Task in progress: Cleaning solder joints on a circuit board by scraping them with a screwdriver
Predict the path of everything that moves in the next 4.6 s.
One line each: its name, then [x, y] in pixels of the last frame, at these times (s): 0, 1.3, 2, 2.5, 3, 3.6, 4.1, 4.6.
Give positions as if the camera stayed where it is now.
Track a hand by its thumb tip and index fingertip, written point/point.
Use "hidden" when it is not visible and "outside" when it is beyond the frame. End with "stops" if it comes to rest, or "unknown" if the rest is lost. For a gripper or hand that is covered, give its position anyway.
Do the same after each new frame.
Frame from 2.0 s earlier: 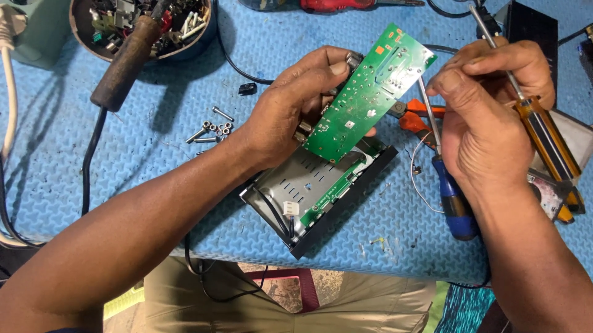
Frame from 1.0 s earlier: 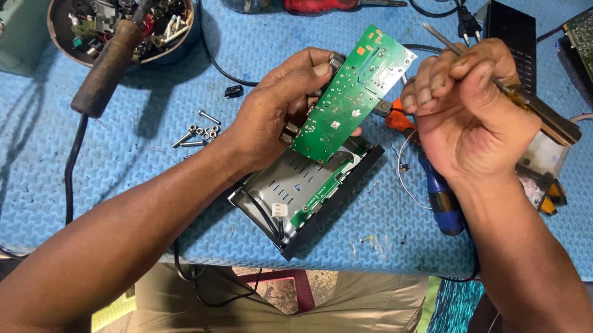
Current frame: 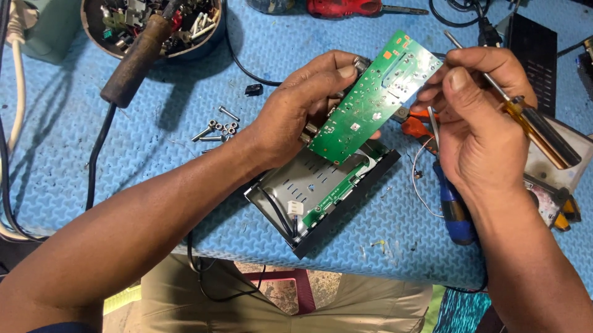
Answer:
green circuit board: [374, 96] [370, 88] [367, 89] [369, 88] [348, 103] [342, 85] [360, 87] [379, 82]
amber and black handled screwdriver: [514, 105] [461, 170] [433, 171] [443, 168] [431, 141] [402, 128] [452, 120] [453, 138]
left hand: [352, 75]/[373, 75] [347, 65]/[367, 68] [347, 64]/[360, 73] [348, 64]/[364, 70] [329, 83]/[347, 89] [323, 71]/[345, 85] [340, 68]/[350, 66] [357, 50]/[378, 47]
right hand: [450, 75]/[452, 62] [426, 122]/[418, 92] [389, 118]/[381, 115] [405, 124]/[389, 106] [400, 100]/[390, 85] [369, 97]/[362, 78] [393, 86]/[398, 82] [386, 99]/[390, 103]

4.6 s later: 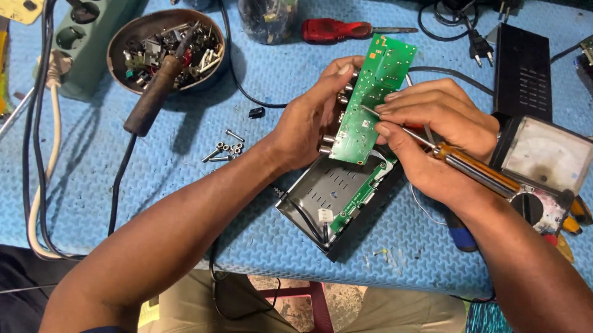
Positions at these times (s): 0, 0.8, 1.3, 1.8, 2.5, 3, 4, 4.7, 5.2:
amber and black handled screwdriver: [442, 152] [458, 151] [459, 145] [455, 137] [464, 136] [461, 132] [456, 142] [430, 157] [434, 160]
left hand: [350, 71]/[370, 66] [360, 66]/[389, 65] [360, 67]/[387, 70] [356, 65]/[383, 69] [359, 67]/[389, 69] [356, 66]/[386, 67] [353, 64]/[382, 65] stops
right hand: [377, 116]/[381, 120] [388, 113]/[396, 120] [388, 110]/[397, 116] [380, 109]/[392, 112] [393, 101]/[400, 109] [392, 103]/[396, 110] [388, 105]/[395, 114] [368, 120]/[377, 125] [371, 119]/[381, 127]

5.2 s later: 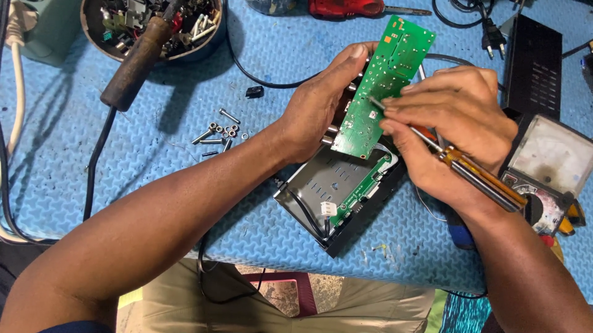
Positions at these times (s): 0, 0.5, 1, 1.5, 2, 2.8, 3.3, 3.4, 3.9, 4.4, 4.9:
amber and black handled screwdriver: [448, 155] [442, 161] [429, 167] [434, 169] [433, 169] [427, 173] [429, 173] [437, 164] [435, 165] [450, 174] [462, 159]
left hand: [362, 50]/[392, 56] [362, 50]/[391, 54] [359, 48]/[388, 57] [359, 48]/[388, 56] [356, 48]/[387, 57] [355, 48]/[388, 54] [356, 48]/[383, 57] [356, 48]/[383, 57] [354, 48]/[384, 55] [357, 47]/[377, 64] [357, 46]/[387, 61]
right hand: [381, 110]/[393, 119] [374, 116]/[384, 128] [375, 115]/[379, 126] [377, 118]/[381, 130] [376, 118]/[381, 127] [375, 125]/[379, 132] [375, 124]/[378, 132] [379, 120]/[381, 130] [375, 120]/[377, 129] [386, 128]/[386, 136] [389, 125]/[393, 140]

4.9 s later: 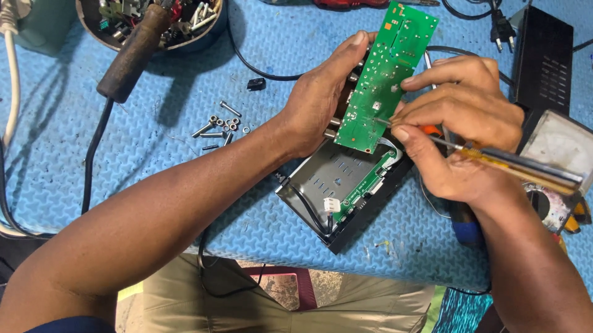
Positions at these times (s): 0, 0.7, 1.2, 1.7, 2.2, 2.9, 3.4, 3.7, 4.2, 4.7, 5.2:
green circuit board: [385, 78] [387, 77] [384, 78] [384, 76] [383, 76] [374, 72] [374, 72] [375, 73] [377, 74] [376, 75] [382, 78]
amber and black handled screwdriver: [473, 154] [479, 144] [473, 142] [474, 140] [473, 139] [466, 150] [450, 162] [449, 163] [454, 167] [447, 164] [477, 134]
left hand: [364, 35]/[396, 51] [367, 37]/[397, 49] [364, 37]/[394, 56] [364, 36]/[397, 45] [364, 36]/[389, 52] [349, 32]/[385, 63] [349, 32]/[386, 66] [351, 33]/[382, 53] [351, 34]/[381, 55] [351, 34]/[382, 51] [361, 37]/[386, 59]
right hand: [396, 118]/[401, 134] [393, 115]/[403, 131] [391, 117]/[402, 132] [394, 112]/[404, 128] [391, 110]/[402, 128] [387, 115]/[395, 127] [382, 119]/[386, 131] [381, 118]/[386, 136] [379, 119]/[388, 139] [377, 118]/[386, 131] [390, 115]/[404, 126]

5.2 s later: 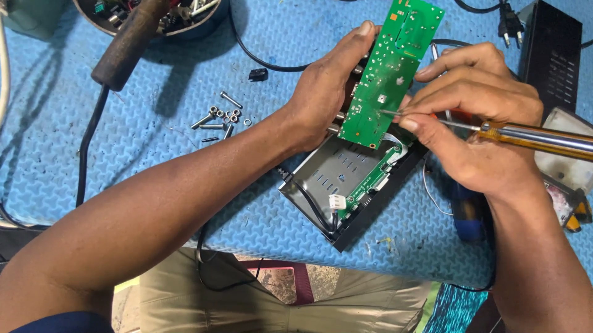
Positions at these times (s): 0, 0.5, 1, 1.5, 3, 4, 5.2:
amber and black handled screwdriver: [487, 131] [487, 125] [487, 88] [486, 90] [490, 92] [486, 89] [486, 103]
left hand: [371, 28]/[395, 52] [368, 29]/[391, 54] [374, 31]/[405, 46] [374, 30]/[399, 54] [374, 28]/[400, 51] [371, 29]/[400, 49] [365, 27]/[395, 59]
right hand: [398, 110]/[411, 122] [397, 106]/[411, 121] [407, 93]/[420, 107] [403, 88]/[413, 104] [400, 88]/[408, 109] [405, 83]/[419, 104] [402, 93]/[420, 105]

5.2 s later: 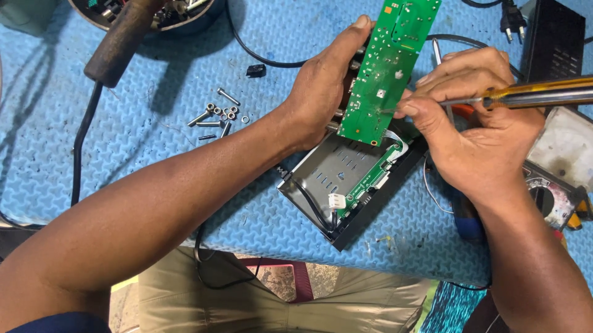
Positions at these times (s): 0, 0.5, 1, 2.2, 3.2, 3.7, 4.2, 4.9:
amber and black handled screwdriver: [491, 99] [488, 103] [479, 114] [487, 120] [491, 118] [492, 119] [482, 128] [487, 124]
left hand: [367, 21]/[398, 54] [367, 21]/[388, 60] [367, 21]/[398, 33] [364, 20]/[390, 58] [365, 19]/[401, 54] [369, 21]/[396, 50] [364, 20]/[392, 51] [364, 20]/[390, 53]
right hand: [405, 89]/[423, 102] [403, 91]/[419, 102] [396, 96]/[412, 104] [398, 99]/[418, 113] [402, 104]/[417, 114] [404, 101]/[420, 117] [398, 111]/[414, 124] [401, 109]/[411, 123]

